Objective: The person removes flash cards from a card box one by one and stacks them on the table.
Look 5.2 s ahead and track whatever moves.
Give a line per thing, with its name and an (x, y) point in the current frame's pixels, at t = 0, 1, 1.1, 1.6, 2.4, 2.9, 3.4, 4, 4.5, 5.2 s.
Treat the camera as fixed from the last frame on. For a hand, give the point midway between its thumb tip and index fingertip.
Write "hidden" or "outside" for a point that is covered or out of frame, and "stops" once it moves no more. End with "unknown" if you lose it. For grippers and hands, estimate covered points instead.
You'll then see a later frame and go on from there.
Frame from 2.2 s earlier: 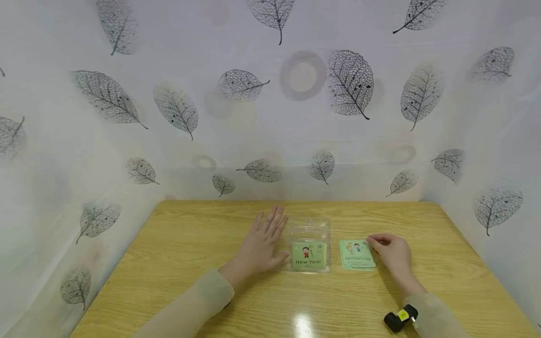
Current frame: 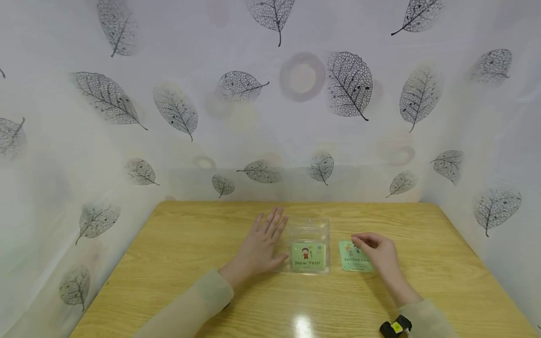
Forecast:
green New Year flash card: (308, 256) (308, 256) (308, 256) (308, 256) (308, 256) (308, 257) (309, 256) (312, 254) (314, 250) (323, 246)
right hand: (354, 238) (336, 243) (334, 244) (328, 246) (324, 248) (324, 249) (325, 247) (326, 244) (330, 240) (339, 234)

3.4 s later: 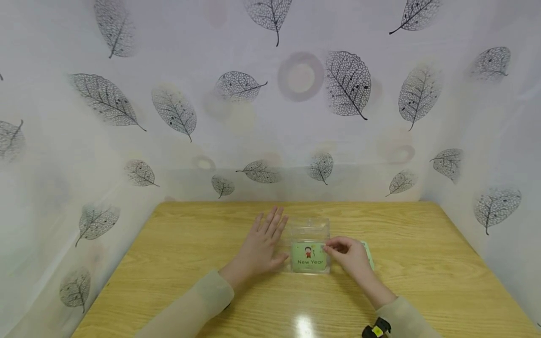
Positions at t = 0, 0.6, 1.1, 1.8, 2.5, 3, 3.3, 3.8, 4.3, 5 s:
green New Year flash card: (309, 255) (312, 254) (314, 250) (322, 246) (336, 244) (346, 244) (349, 245) (352, 246) (355, 248) (356, 251)
right hand: (325, 247) (326, 244) (329, 239) (339, 234) (351, 232) (360, 231) (364, 232) (368, 235) (369, 236) (371, 241)

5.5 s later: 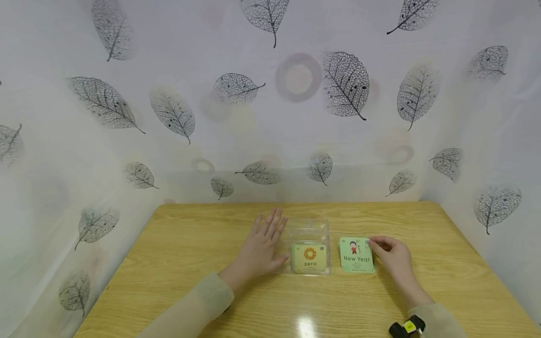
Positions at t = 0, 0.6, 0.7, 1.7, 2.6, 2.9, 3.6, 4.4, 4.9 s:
right hand: (370, 242) (370, 242) (371, 242) (371, 236) (365, 237) (363, 237) (352, 239) (338, 244) (334, 248)

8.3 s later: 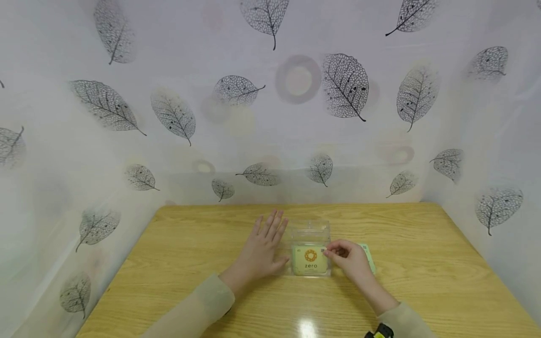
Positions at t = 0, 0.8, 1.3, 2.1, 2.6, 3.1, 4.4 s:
yellow zero flash card: (311, 259) (313, 259) (314, 257) (315, 256) (315, 254) (317, 252) (333, 249)
right hand: (326, 252) (327, 250) (329, 249) (329, 246) (330, 244) (332, 242) (347, 237)

